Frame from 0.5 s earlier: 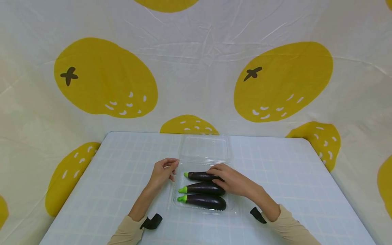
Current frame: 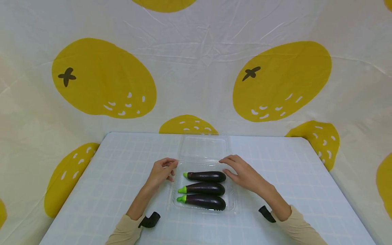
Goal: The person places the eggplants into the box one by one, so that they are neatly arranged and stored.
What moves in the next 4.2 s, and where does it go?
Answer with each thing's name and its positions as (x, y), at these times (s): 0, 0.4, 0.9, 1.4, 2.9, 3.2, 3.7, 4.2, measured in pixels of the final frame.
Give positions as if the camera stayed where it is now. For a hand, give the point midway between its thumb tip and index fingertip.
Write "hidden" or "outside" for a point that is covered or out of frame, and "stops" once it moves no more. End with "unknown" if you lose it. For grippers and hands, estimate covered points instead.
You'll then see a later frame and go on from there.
left hand: (177, 164) (176, 161) (177, 155) (177, 150) stops
right hand: (222, 169) (229, 161) (231, 155) (231, 152) (231, 152) (232, 150) (232, 147) (233, 146)

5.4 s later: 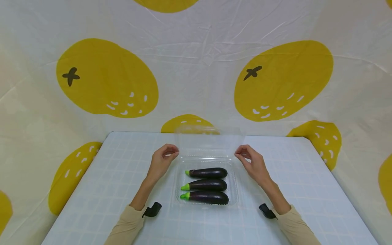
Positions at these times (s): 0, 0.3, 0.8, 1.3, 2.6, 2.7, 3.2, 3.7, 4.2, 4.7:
clear plastic clamshell box: (206, 165) (207, 168) (207, 174) (207, 178) stops
left hand: (177, 153) (176, 155) (175, 158) (174, 161) (173, 170) (174, 171) (174, 188) (172, 206) (173, 209) (173, 209)
right hand: (237, 156) (237, 159) (239, 163) (240, 168) (238, 175) (238, 176) (241, 191) (243, 203) (242, 213) (241, 212)

